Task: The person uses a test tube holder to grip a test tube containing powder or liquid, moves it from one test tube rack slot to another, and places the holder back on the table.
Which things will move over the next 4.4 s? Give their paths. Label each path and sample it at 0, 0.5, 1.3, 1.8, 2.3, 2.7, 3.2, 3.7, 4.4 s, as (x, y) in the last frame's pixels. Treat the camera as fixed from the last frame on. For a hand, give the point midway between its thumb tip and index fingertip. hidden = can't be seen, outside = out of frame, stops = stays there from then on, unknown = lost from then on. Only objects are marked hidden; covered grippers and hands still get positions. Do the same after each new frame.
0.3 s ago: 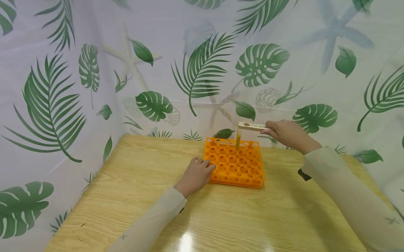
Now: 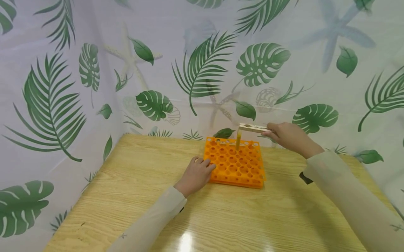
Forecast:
wooden test tube holder: (255, 129) (257, 134) (255, 146) (257, 157) (264, 161) (270, 163) (277, 161) (289, 161) (298, 164)
right hand: (268, 135) (266, 137) (266, 149) (268, 158) (274, 162) (279, 164) (284, 163) (295, 163) (302, 166)

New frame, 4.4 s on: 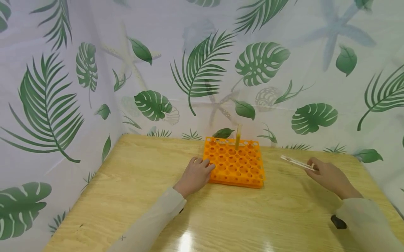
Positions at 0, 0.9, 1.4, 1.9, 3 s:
wooden test tube holder: (297, 163) (315, 172) (317, 177) (319, 178) (317, 180)
right hand: (302, 165) (317, 174) (321, 178) (320, 181) (320, 184)

